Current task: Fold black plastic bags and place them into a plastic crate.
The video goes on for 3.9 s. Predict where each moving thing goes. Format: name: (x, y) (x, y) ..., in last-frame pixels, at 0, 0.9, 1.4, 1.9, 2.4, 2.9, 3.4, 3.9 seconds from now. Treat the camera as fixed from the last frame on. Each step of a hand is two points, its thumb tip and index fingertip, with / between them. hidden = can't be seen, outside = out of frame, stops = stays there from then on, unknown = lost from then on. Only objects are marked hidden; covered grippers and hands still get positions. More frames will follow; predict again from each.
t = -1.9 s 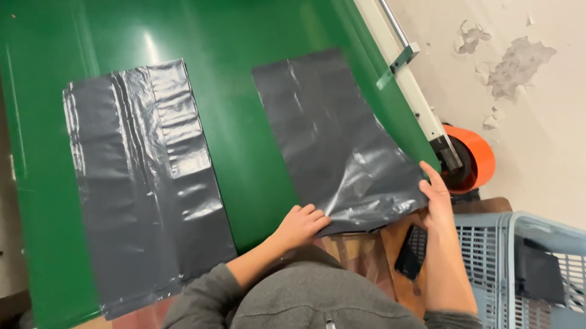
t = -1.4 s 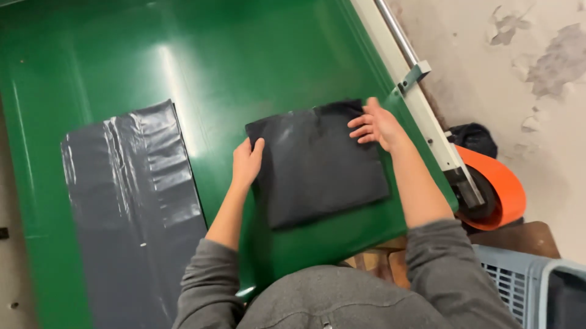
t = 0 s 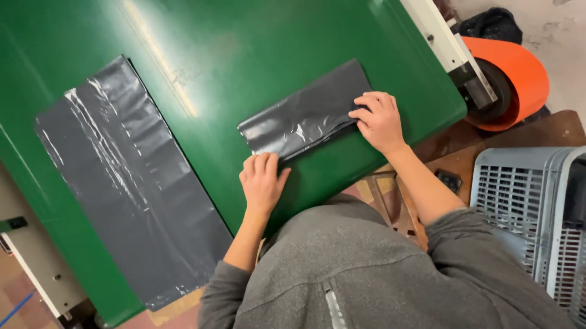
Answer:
black plastic bag: (307, 114) (326, 109) (323, 107) (335, 107) (315, 140) stops
black plastic bag: (133, 183) (133, 183) (133, 183) (133, 183) (165, 199) (136, 218) (140, 178) (143, 175)
left hand: (287, 169)/(275, 153) (300, 101)/(288, 107) (301, 103)/(287, 106) (262, 226)/(237, 215) (194, 288)/(183, 277) (168, 309)/(163, 305) (51, 173)/(45, 170) (52, 161)/(30, 160)
right hand: (358, 121)/(354, 117) (345, 125)/(337, 121) (327, 124)/(335, 122) (313, 131)/(302, 103) (257, 247)/(238, 238) (255, 250)/(243, 251) (142, 128)/(143, 121) (137, 126)/(131, 117)

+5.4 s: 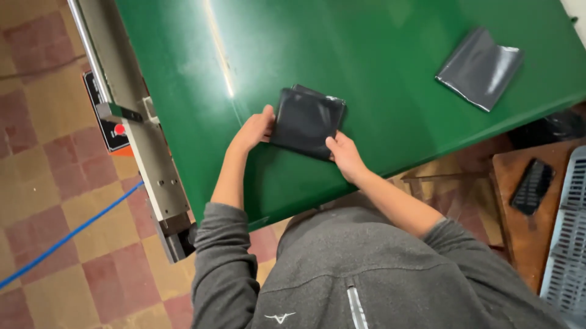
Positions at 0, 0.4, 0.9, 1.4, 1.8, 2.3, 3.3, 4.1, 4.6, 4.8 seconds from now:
black plastic bag: (480, 69) (480, 69) (502, 85) (520, 100) outside outside hidden hidden hidden hidden
black plastic bag: (308, 122) (323, 128) (524, 91) (533, 97) outside outside outside stops
left hand: (273, 108)/(279, 125) (301, 116)/(289, 113) (486, 78)/(473, 74) (503, 82)/(491, 73) outside outside (514, 213)/(520, 194) (521, 220)/(542, 204) (545, 217)/(553, 210) (547, 234)/(563, 226)
right hand: (327, 139)/(320, 135) (333, 139)/(330, 138) (534, 104)/(565, 93) (536, 112)/(583, 91) outside outside outside outside outside outside

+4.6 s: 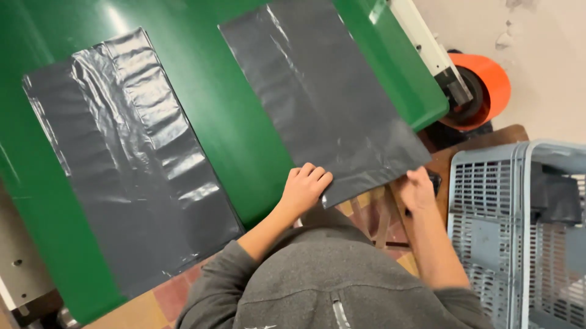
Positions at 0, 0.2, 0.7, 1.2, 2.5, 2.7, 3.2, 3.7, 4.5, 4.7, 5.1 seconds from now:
black plastic bag: (320, 101) (313, 114) (278, 85) (276, 84) (309, 115) (315, 111) (315, 115) (309, 119) stops
black plastic bag: (133, 164) (133, 164) (133, 164) (133, 164) (133, 164) (133, 164) (133, 164) (133, 164) (149, 152) (156, 154) (159, 141)
left hand: (322, 183)/(327, 175) (303, 196)/(313, 186) (219, 66)/(216, 76) (220, 64)/(206, 57) (301, 152)/(299, 148) (286, 96)/(286, 118) (293, 109)/(282, 112) (252, 199)/(227, 177) (156, 259)/(152, 247) (146, 253)/(144, 247) (59, 118)/(55, 116)
right hand: (410, 172)/(405, 153) (424, 148)/(429, 131) (318, 45)/(325, 41) (296, 40)/(296, 27) (303, 159)/(293, 148) (320, 149)/(316, 150) (326, 125)/(332, 124) (282, 154)/(272, 124) (226, 210)/(216, 211) (239, 207)/(233, 204) (154, 82)/(154, 75)

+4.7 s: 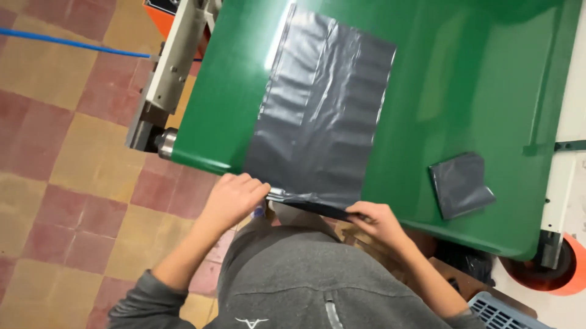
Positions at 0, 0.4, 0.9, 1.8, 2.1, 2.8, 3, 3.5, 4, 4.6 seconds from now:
black plastic bag: (461, 186) (461, 186) (461, 186) (461, 186) (461, 186) (461, 186) (461, 186) (477, 235) (498, 293) outside
black plastic bag: (320, 114) (306, 93) (304, 84) (309, 114) (310, 136) (326, 151) (405, 190) (461, 212) (501, 294) outside
left hand: (261, 191)/(265, 185) (276, 23)/(274, 18) (293, 39)/(290, 14) (257, 130)/(263, 124) (295, 151)/(286, 151) (321, 135)/(314, 128) (388, 183)/(387, 175) (459, 200)/(452, 186) (478, 279)/(499, 281) (466, 315)/(480, 307)
right hand: (353, 215)/(350, 208) (365, 57)/(370, 52) (345, 52)/(347, 41) (324, 156)/(322, 136) (292, 172)/(291, 162) (324, 173)/(329, 170) (384, 204)/(403, 198) (456, 231)/(494, 232) (496, 301)/(565, 311) outside

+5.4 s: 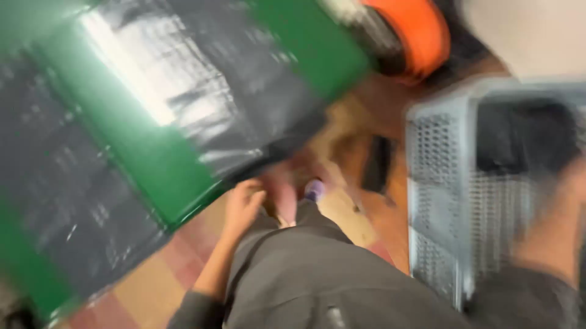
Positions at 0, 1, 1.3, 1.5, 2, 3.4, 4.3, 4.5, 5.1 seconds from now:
black plastic bag: (64, 183) (69, 255) (62, 257) (52, 249) (18, 242) (68, 218) (149, 202) (148, 201) (173, 189)
left hand: (261, 194)/(258, 185) outside/(80, 326) outside outside outside outside (76, 225)/(91, 230) (85, 219)/(81, 228) (221, 220)/(217, 191)
right hand: (454, 101)/(473, 99) (154, 286)/(130, 284) (139, 308)/(123, 298) (135, 300)/(127, 293) (127, 283)/(113, 279) (86, 231)/(69, 234) (140, 231)/(142, 225) (138, 226)/(142, 224) (298, 183)/(294, 183)

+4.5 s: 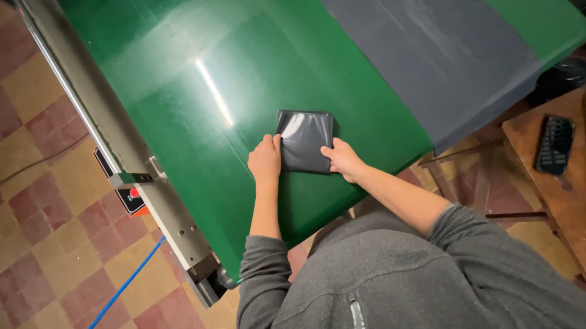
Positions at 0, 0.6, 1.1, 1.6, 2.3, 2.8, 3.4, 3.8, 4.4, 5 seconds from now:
black plastic bag: (305, 141) (327, 131) (327, 131) (327, 131) (327, 131) (327, 131) (327, 131) (327, 131) (327, 131) hidden
black plastic bag: (440, 59) (440, 59) outside outside outside (487, 3) (517, 5) (497, 23) (450, 54) (343, 114)
left hand: (279, 136)/(272, 146) (424, 132)/(430, 98) (532, 57)/(553, 34) outside outside (428, 20)/(414, 22) (496, 63)/(485, 66) (477, 12)/(465, 24) (432, 73)/(423, 68) (326, 112)/(310, 115)
right hand: (321, 148)/(322, 148) (474, 117)/(465, 120) outside outside outside outside (522, 51)/(512, 40) (526, 34)/(516, 30) (456, 60)/(450, 48) (353, 116)/(350, 106)

